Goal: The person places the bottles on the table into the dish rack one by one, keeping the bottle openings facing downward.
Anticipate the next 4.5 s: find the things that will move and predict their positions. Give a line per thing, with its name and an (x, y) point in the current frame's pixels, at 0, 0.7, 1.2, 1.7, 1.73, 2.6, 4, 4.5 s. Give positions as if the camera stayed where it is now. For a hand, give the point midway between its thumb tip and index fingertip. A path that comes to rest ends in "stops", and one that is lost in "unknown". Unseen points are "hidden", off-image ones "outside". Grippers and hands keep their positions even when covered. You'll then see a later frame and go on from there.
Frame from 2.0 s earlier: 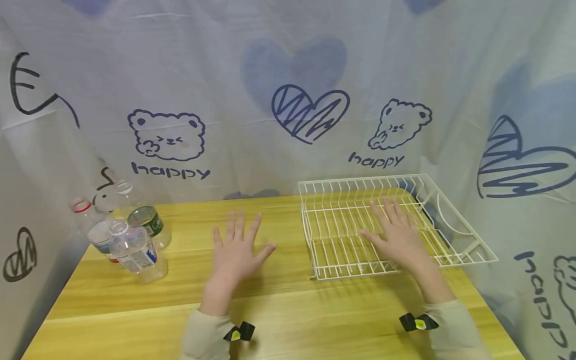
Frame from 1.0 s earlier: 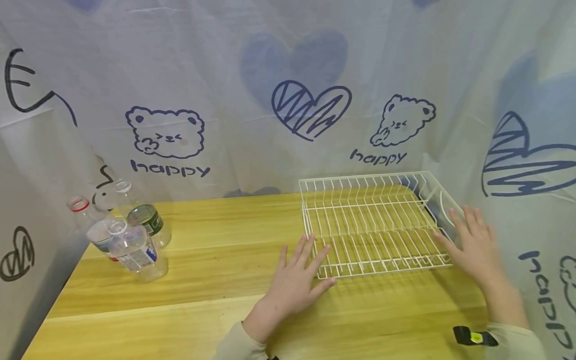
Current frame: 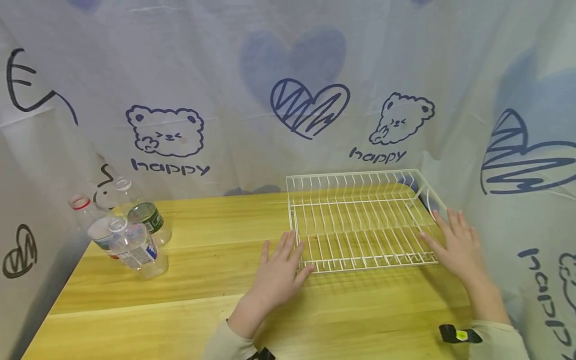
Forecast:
white wire dish rack: (369, 222) (345, 223) (330, 223) (313, 223) (312, 223) (290, 226) (274, 229) (274, 229)
left hand: (306, 249) (283, 251) (268, 250) (259, 237) (258, 237) (234, 238) (145, 236) (126, 245)
right hand: (420, 219) (409, 222) (391, 222) (376, 224) (375, 224) (352, 223) (336, 223) unknown

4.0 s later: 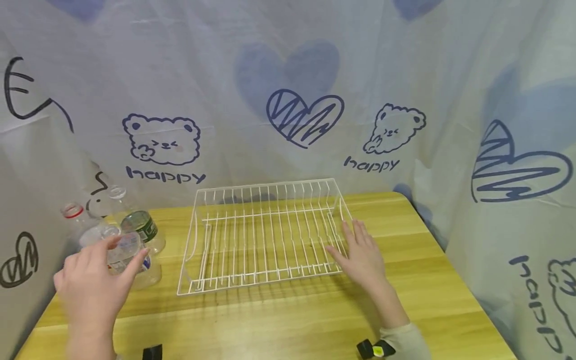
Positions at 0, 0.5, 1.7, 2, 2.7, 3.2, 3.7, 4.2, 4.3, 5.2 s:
clear bottle with blue label: (131, 256) (131, 256) (131, 256) (131, 256) (133, 259) (132, 258) (135, 257) (132, 251) (132, 248) (151, 235)
left hand: (139, 243) (120, 253) (144, 270) (146, 268) (148, 269) (146, 270) (147, 271) (147, 264) (147, 262) (154, 247)

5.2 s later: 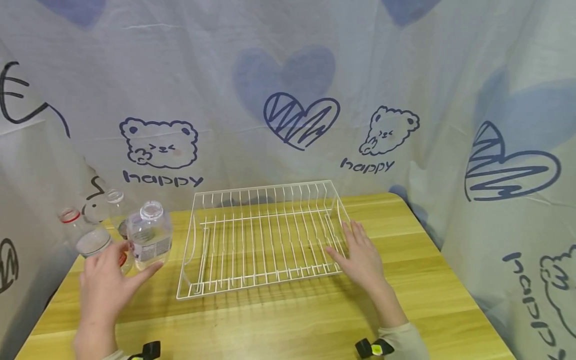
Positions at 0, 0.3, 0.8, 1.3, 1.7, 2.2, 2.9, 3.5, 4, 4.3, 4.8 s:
clear bottle with blue label: (149, 238) (160, 236) (182, 235) (205, 233) (225, 233) (244, 236) (258, 240) (262, 242) stops
left hand: (153, 250) (158, 248) (173, 247) (190, 246) (205, 245) (219, 244) (225, 244) (228, 244) (228, 244) (228, 244) (227, 238)

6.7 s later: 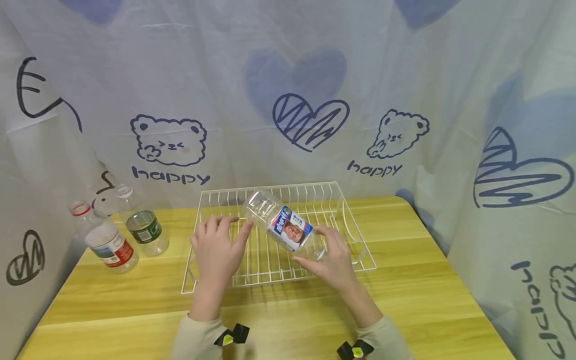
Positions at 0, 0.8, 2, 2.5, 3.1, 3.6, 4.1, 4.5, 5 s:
clear bottle with blue label: (289, 227) (285, 226) (282, 217) (289, 209) (302, 198) (312, 193) (315, 195) (317, 201) (318, 206)
left hand: (245, 218) (252, 207) (255, 192) (266, 182) (286, 169) (298, 167) (305, 168) (308, 174) (308, 178)
right hand: (301, 241) (296, 241) (315, 228) (334, 224) unknown

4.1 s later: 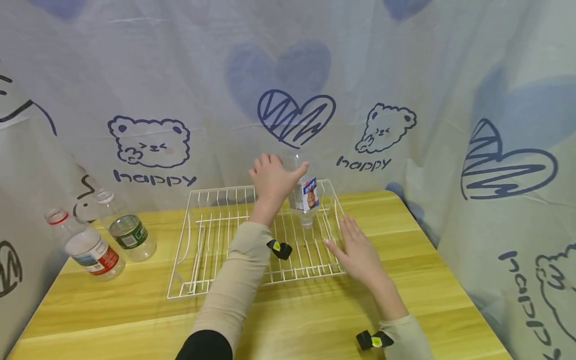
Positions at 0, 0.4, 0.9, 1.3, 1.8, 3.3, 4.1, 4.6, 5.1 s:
clear bottle with blue label: (303, 193) (306, 199) (308, 204) stops
left hand: (293, 166) (296, 172) (297, 176) (298, 179) (296, 179) (295, 170) (286, 169) (263, 187) (226, 203)

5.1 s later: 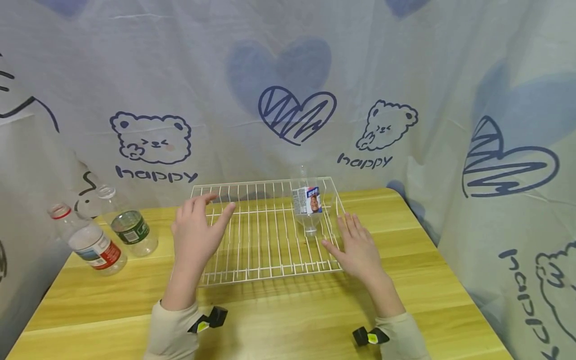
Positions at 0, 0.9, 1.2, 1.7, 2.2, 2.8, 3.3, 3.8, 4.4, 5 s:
clear bottle with red label: (89, 242) (89, 242) (89, 242) (89, 242) (89, 242) (89, 242) (89, 241) (88, 241) (79, 242) (74, 229)
left hand: (226, 199) (167, 209) (139, 215) (103, 232) (95, 251) (106, 258) (111, 256) (112, 257) (103, 255) (92, 245)

